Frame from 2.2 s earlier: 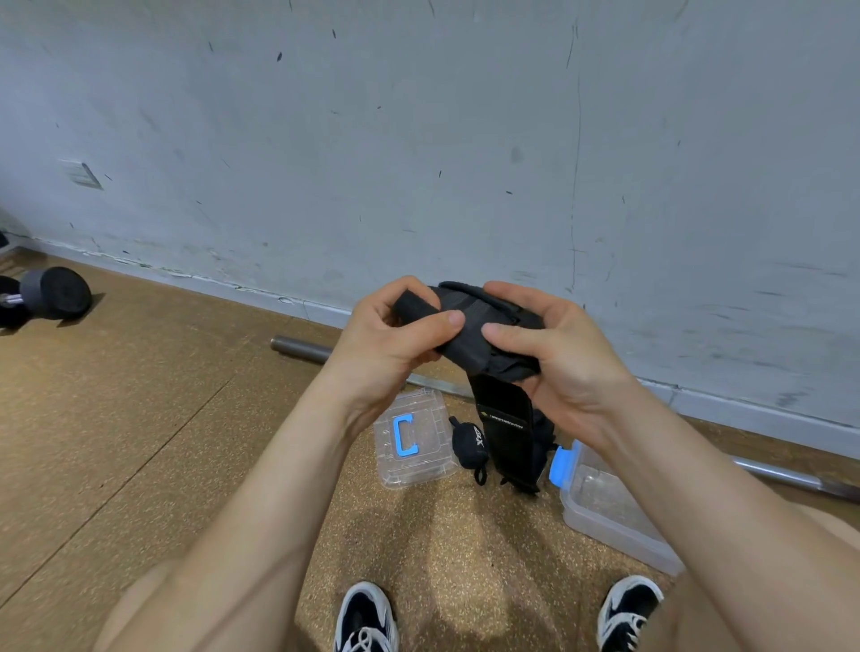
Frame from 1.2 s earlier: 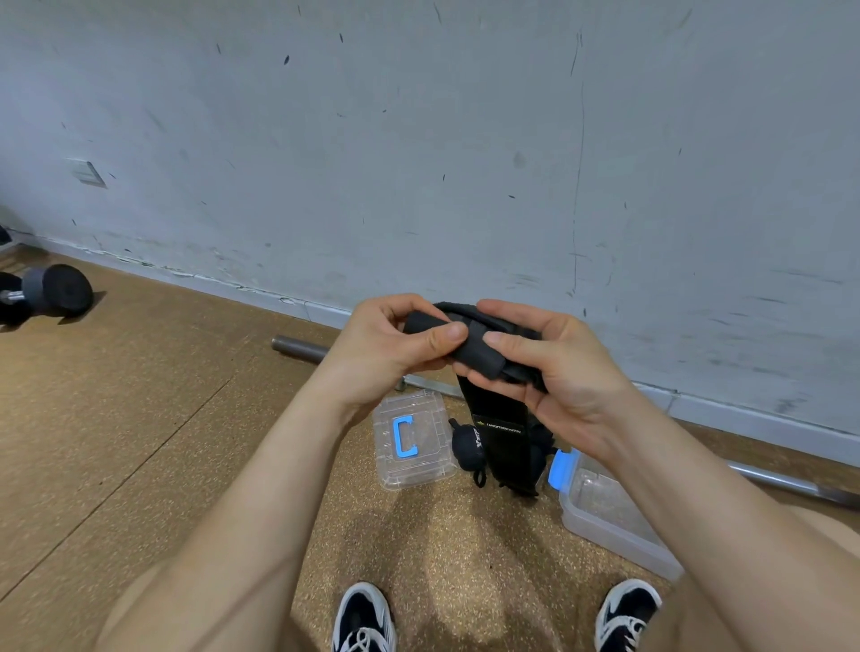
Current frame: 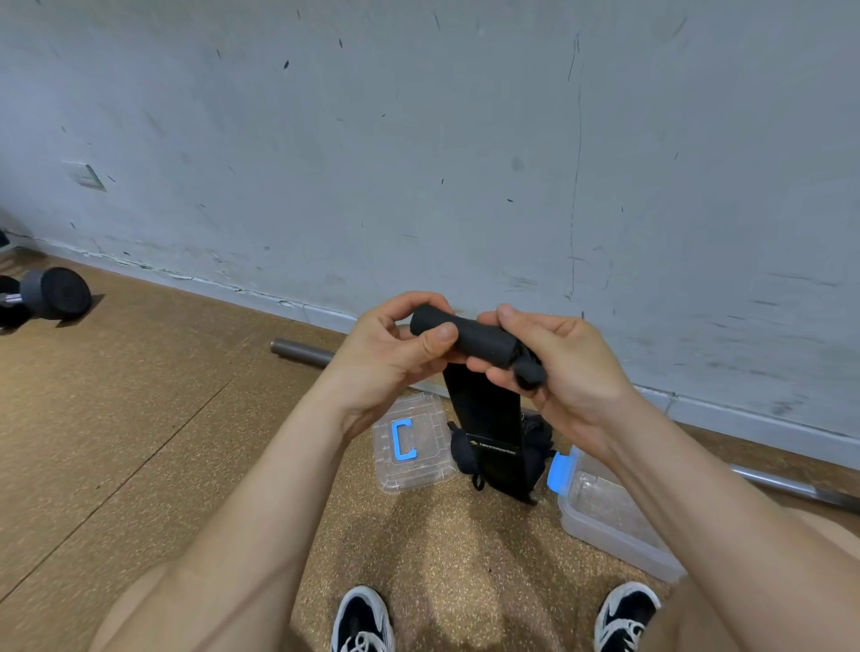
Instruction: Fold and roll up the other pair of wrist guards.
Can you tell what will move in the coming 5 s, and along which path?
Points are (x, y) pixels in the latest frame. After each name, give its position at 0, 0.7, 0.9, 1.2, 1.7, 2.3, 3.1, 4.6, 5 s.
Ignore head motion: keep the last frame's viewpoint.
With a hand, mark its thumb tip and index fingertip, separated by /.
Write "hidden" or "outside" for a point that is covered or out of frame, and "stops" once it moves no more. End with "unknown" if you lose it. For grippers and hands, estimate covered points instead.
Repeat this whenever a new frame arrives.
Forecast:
black wrist wrap with thumb loops: (478, 366) (488, 375) (483, 373) (474, 372) (493, 377) (495, 378) (472, 394) (464, 372) (462, 373)
left hand: (456, 337)/(452, 317) (454, 315)/(459, 334) (451, 307)/(457, 330) (445, 308)/(440, 325) (459, 309)/(447, 327) (494, 365)/(502, 318) (487, 357)/(476, 288) (478, 330)/(453, 294) (470, 335)/(457, 293)
right hand: (495, 310)/(475, 323) (496, 362)/(474, 346) (487, 364)/(459, 342) (479, 375)/(456, 367) (473, 334)/(471, 352) (513, 306)/(512, 337) (506, 318)/(522, 355) (491, 324)/(469, 301) (495, 285)/(471, 323)

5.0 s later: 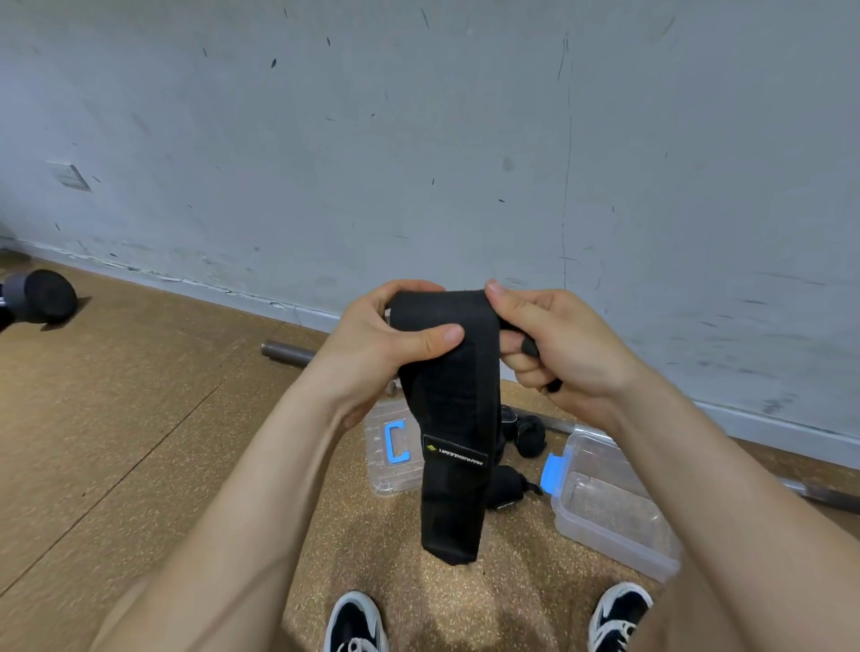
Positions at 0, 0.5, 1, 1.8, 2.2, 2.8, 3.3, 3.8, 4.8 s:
black wrist wrap with thumb loops: (451, 376) (481, 383) (453, 379) (452, 371) (444, 374) (459, 363) (449, 368) (443, 360) (465, 329)
left hand: (459, 338)/(447, 295) (488, 325)/(466, 329) (467, 285)/(459, 309) (457, 307)/(454, 298) (466, 330)/(449, 307) (478, 360)/(461, 296) (466, 324)/(447, 309) (463, 294)/(455, 298) (495, 354)/(451, 291)
right hand: (484, 286)/(460, 325) (492, 280)/(503, 343) (460, 344)/(466, 285) (497, 294)/(471, 327) (470, 298)/(462, 339) (490, 278)/(486, 328) (465, 315)/(466, 276) (465, 315)/(454, 310) (481, 293)/(484, 315)

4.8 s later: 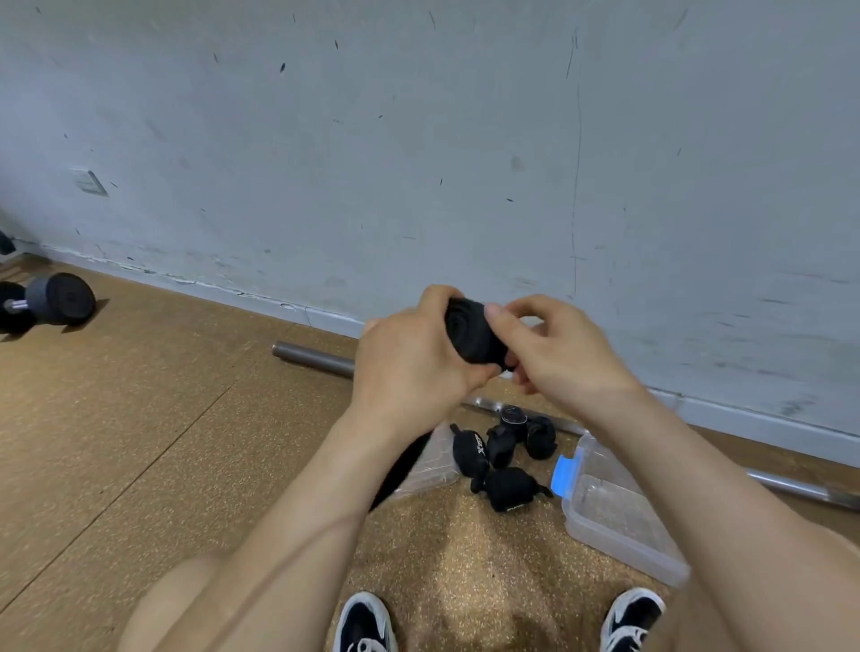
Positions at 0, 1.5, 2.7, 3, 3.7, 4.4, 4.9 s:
black wrist wrap with thumb loops: (470, 331) (505, 323) (535, 291) (526, 291) (500, 308) (493, 319) (489, 331)
left hand: (501, 356)/(456, 293) (478, 381)/(481, 366) (477, 432)/(476, 410) (497, 405)/(473, 354) (487, 283)/(513, 305) (476, 304)/(485, 306) (478, 293)/(490, 319)
right hand: (487, 295)/(490, 316) (512, 313)/(517, 266) (542, 271)/(569, 225) (525, 282)/(546, 228) (492, 315)/(498, 252) (512, 307)/(492, 280) (484, 340)/(478, 275)

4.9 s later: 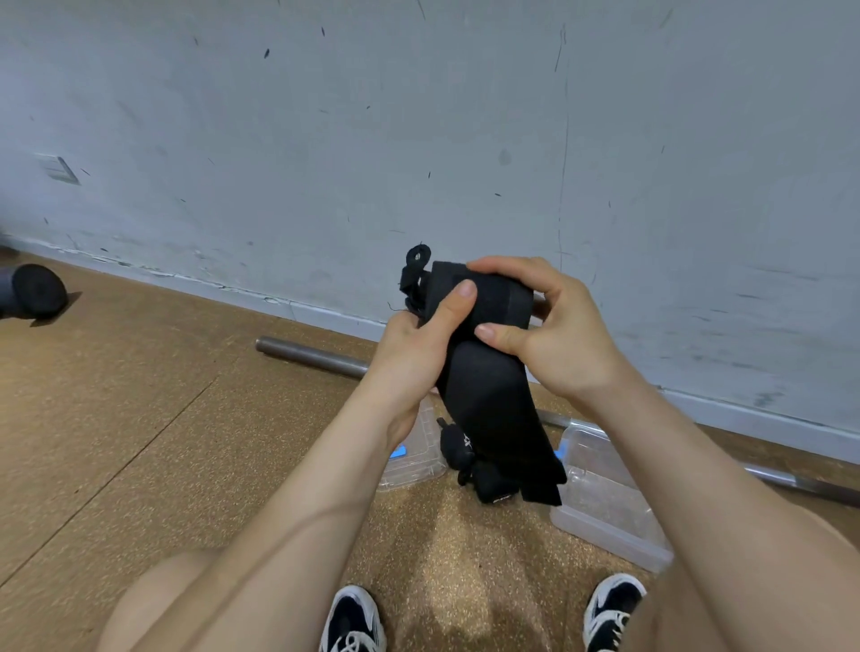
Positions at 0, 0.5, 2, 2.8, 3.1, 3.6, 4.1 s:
black wrist wrap with thumb loops: (481, 323) (477, 320) (476, 326) (466, 350) (466, 343) (473, 349) (494, 352)
left hand: (470, 284)/(482, 311) (476, 294)/(479, 294) (477, 340)/(465, 274) (453, 310)/(456, 307) (467, 345)/(453, 291) (438, 393)/(459, 290) (495, 369)/(518, 311)
right hand: (476, 332)/(472, 266) (471, 326)/(485, 273) (478, 319)/(448, 322) (467, 346)/(448, 307) (461, 315)/(447, 313) (476, 308)/(446, 328) (495, 304)/(470, 294)

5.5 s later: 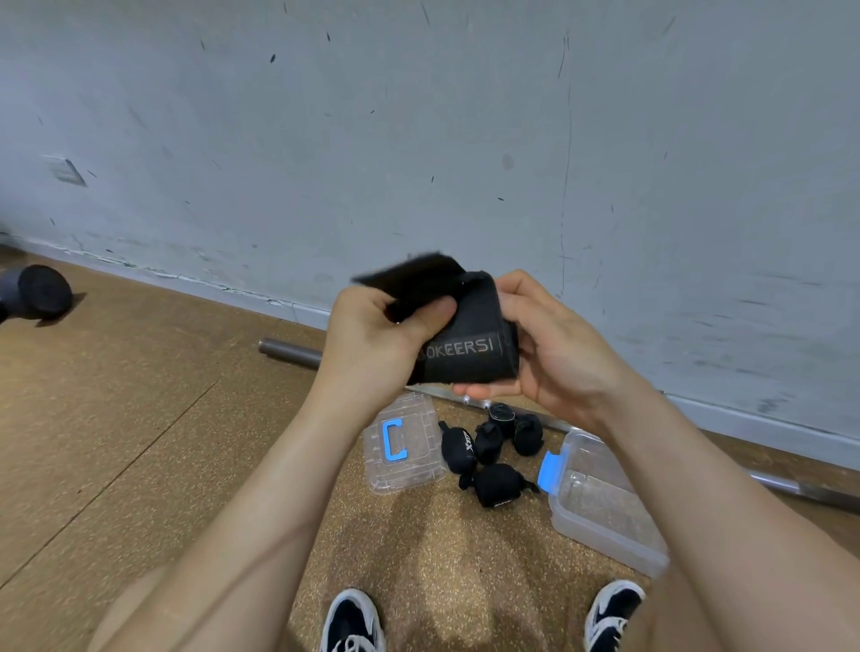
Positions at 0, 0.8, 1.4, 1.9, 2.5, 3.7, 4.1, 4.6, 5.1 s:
black wrist wrap with thumb loops: (464, 329) (487, 321) (484, 315) (481, 337) (461, 358) (482, 325) (493, 327) (503, 290) (602, 281)
left hand: (451, 301)/(456, 284) (471, 364)/(475, 350) (458, 390)/(476, 402) (476, 336)/(473, 329) (457, 346)/(454, 339) (498, 318)/(486, 285) (517, 371)/(494, 291) (514, 289)/(516, 292) (570, 246)/(549, 248)
right hand: (478, 297)/(477, 308) (488, 298)/(470, 290) (485, 314)/(492, 276) (476, 329)/(457, 299) (435, 342)/(436, 318) (498, 350)/(483, 282) (499, 379)/(486, 290) (511, 275)/(502, 247) (612, 322)/(593, 215)

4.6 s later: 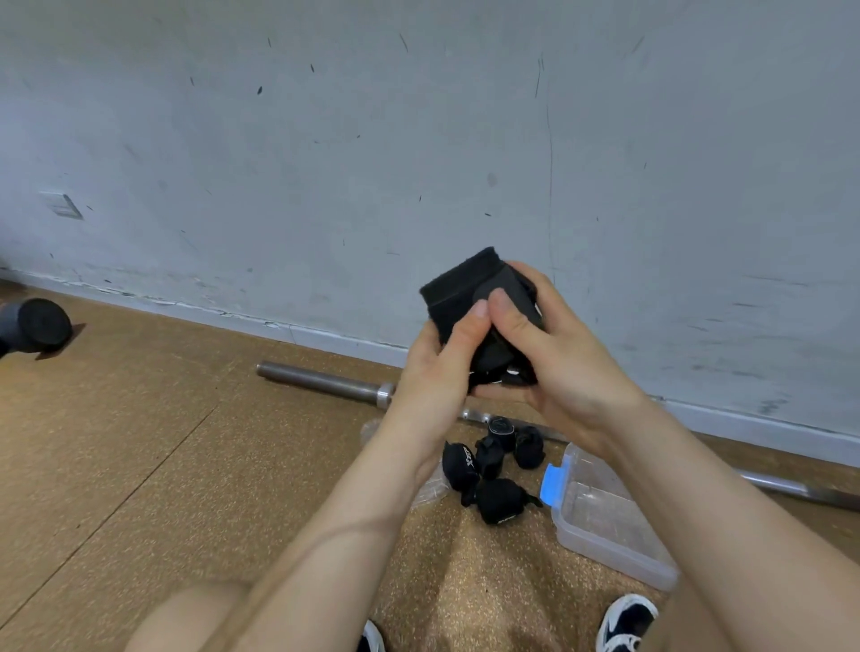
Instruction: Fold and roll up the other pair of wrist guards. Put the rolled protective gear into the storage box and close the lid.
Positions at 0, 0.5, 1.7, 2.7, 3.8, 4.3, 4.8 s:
black wrist wrap with thumb loops: (481, 312) (572, 301) (658, 500) (663, 499) (659, 500) (634, 462) (634, 462)
rolled black wrap with yellow logo: (528, 448) (528, 448) (528, 448) (539, 443) (686, 547) (651, 511) (651, 511)
left hand: (493, 310)/(498, 310) (541, 267)/(525, 268) (661, 520)/(654, 495) (540, 463)/(533, 421) (676, 560)/(681, 542) (524, 437)/(515, 420) (505, 466)/(484, 438)
right hand: (487, 297)/(480, 268) (582, 343)/(562, 236) (671, 515)/(670, 491) (574, 536)/(564, 492) (669, 501)/(667, 507) (577, 444)/(554, 431) (505, 449)/(478, 416)

